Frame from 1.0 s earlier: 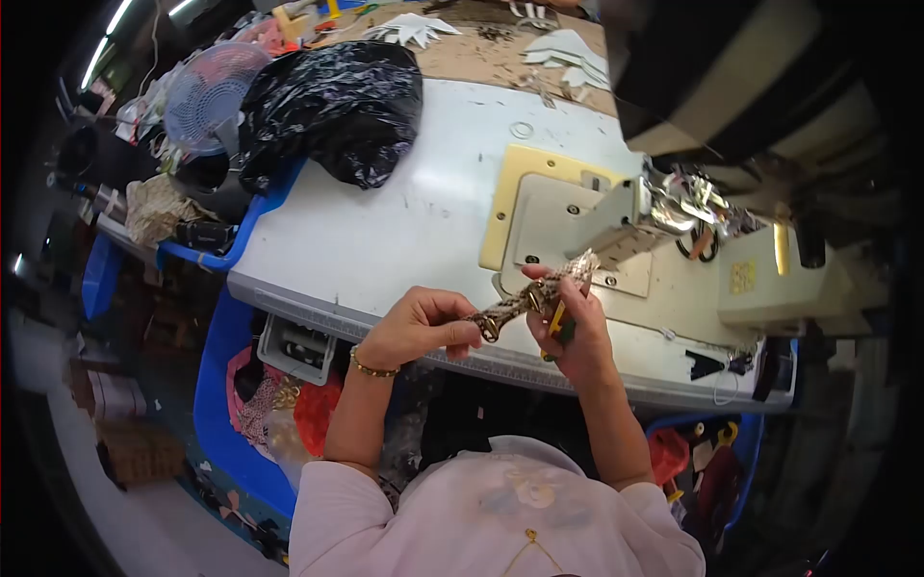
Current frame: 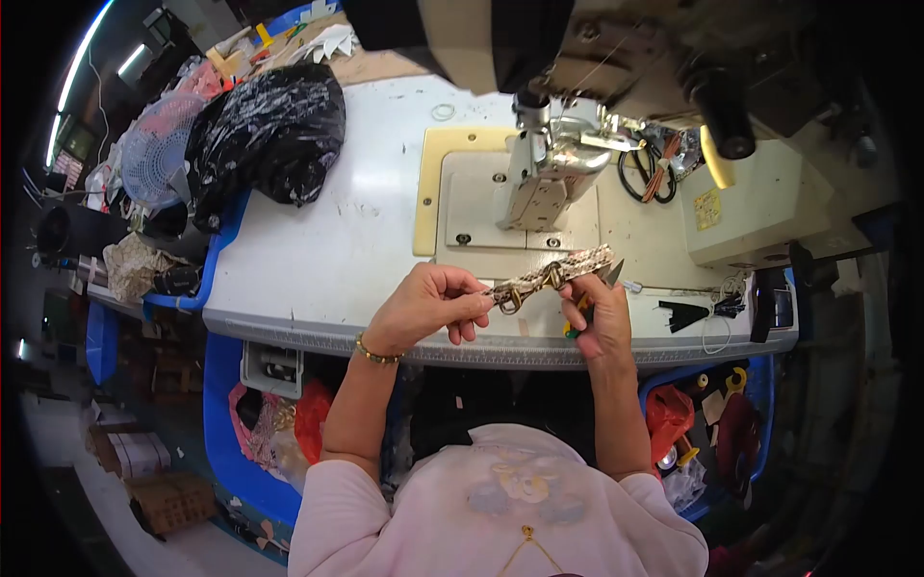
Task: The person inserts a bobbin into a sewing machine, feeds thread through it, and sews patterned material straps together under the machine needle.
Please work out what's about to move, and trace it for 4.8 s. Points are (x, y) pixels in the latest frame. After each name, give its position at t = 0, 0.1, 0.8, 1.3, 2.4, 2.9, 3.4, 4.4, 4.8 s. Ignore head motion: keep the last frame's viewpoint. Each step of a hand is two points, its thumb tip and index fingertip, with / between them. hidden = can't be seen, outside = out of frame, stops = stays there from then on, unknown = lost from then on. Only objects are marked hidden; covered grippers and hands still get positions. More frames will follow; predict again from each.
patterned strap with gold buckle: (537, 281) (534, 273) (528, 275) (547, 273) (544, 279) (576, 207) (564, 151) (561, 149) (558, 143)
yellow and green thread snips: (592, 301) (635, 285) hidden hidden hidden hidden hidden hidden hidden
left hand: (487, 300)/(485, 306) (487, 288)/(486, 293) (491, 284)/(492, 289) (506, 278)/(502, 286) (509, 282)/(508, 288) (556, 211)/(550, 215) (536, 144)/(529, 149) (531, 141)/(528, 148) (506, 135)/(501, 126)
right hand: (579, 272)/(575, 258) (640, 249)/(643, 230) (637, 187)/(627, 140) unknown

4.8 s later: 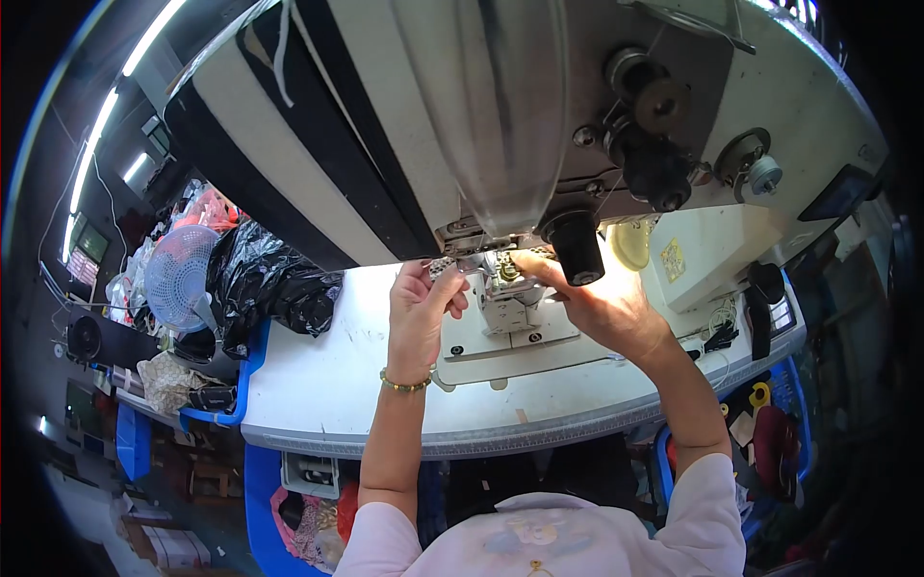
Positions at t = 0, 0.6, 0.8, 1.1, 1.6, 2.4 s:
patterned strap with gold buckle: (500, 268) (559, 322) (538, 326) (530, 334) (511, 314) (504, 271)
yellow and green thread snips: hidden (584, 326) (600, 313) (594, 348) hidden hidden
left hand: (458, 272)/(455, 262) (554, 346)/(546, 313) (518, 338)/(528, 332) (502, 338)/(515, 337) (494, 315)/(499, 316) (484, 276)/(482, 270)
right hand: (566, 282)/(541, 268) (578, 281)/(582, 282) (570, 296)/(568, 287) (542, 356)/(556, 315) (553, 328)/(531, 310) (563, 299)/(546, 281)

